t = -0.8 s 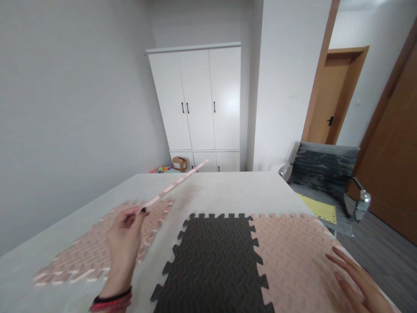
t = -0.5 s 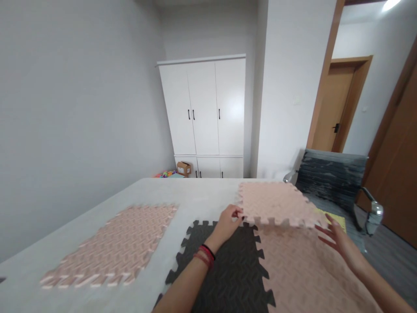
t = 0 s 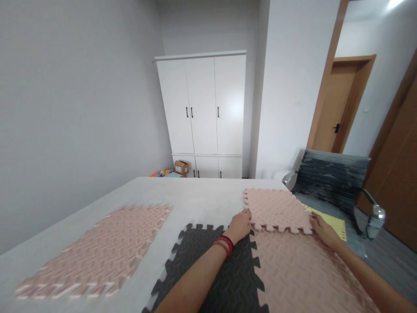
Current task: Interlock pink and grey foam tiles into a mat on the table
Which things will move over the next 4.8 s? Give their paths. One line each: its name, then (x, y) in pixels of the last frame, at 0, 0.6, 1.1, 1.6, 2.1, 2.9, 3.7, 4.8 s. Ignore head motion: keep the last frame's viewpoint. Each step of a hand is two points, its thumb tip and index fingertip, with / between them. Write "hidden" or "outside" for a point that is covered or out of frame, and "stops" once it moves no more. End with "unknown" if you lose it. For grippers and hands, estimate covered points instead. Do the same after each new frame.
left hand: (255, 225)/(252, 219) (259, 232)/(255, 225) (268, 240)/(270, 229) (275, 245)/(273, 232) (293, 252)/(280, 227) (290, 249)/(275, 231) (290, 250)/(279, 236) (290, 251)/(279, 237)
right hand: (312, 219)/(312, 213) (311, 222)/(310, 221) (312, 222)/(313, 220) (313, 222)/(313, 220) (311, 221)/(313, 217) (311, 223)/(310, 216) (302, 242)/(296, 241) (317, 237)/(318, 240)

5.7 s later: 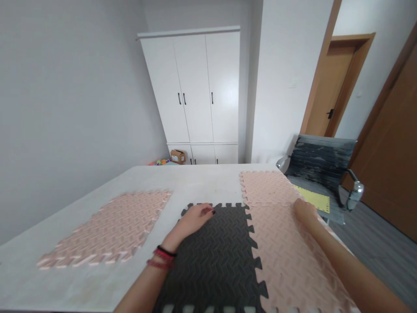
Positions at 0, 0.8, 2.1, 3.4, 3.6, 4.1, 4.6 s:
pink foam tile: (117, 224) hidden (218, 187) (217, 188) stops
right hand: (301, 206)/(300, 207) (298, 203)/(304, 206) (295, 202)/(297, 203) (241, 204)/(241, 198) (241, 203)/(241, 196) (241, 203)/(242, 194) (235, 207)/(235, 200)

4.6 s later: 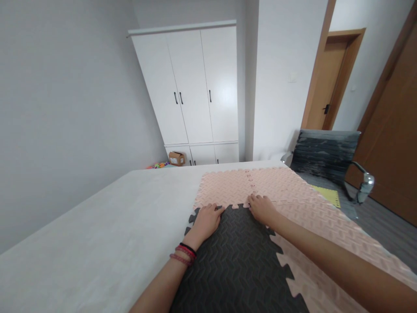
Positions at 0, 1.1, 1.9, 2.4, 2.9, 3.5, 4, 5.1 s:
left hand: (222, 216)/(224, 209) (221, 215)/(225, 208) (221, 215)/(225, 208) (221, 216)/(225, 208) (218, 218)/(223, 209) (218, 217)/(223, 209) (208, 210)/(212, 203) (202, 199)/(200, 196)
right hand: (250, 207)/(249, 200) (256, 202)/(256, 201) (255, 194)/(257, 196) (254, 196)/(253, 195) (249, 191)/(251, 188) (247, 183)/(249, 179) (267, 180)/(264, 174) (306, 185)/(301, 181)

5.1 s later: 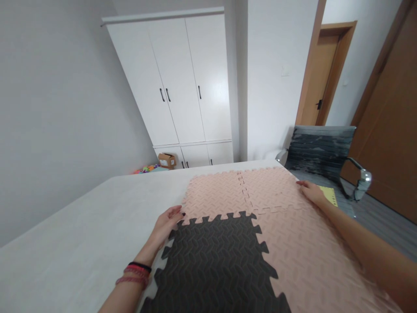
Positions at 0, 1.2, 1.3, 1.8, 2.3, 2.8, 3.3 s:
pink foam tile: (216, 194) (204, 196) stops
left hand: (184, 213)/(182, 207) (237, 178)/(235, 174) (238, 178)/(235, 175) (238, 178)/(235, 174) (237, 183)/(236, 177) (237, 184)/(234, 178) (237, 191)/(234, 184)

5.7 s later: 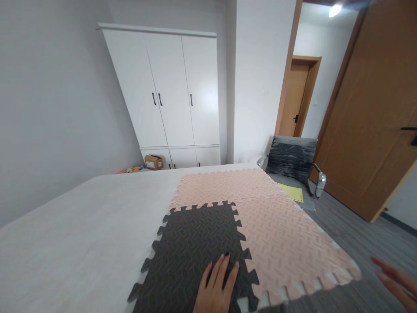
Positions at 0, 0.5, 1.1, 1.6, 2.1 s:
pink foam tile: (245, 182) (245, 182) (250, 184) (231, 163) (215, 159)
pink foam tile: (280, 235) (280, 235) (288, 233) (233, 205) (201, 211)
left hand: (228, 286)/(237, 263) outside/(239, 267) (223, 312)/(240, 267) (225, 307)/(239, 272) unknown

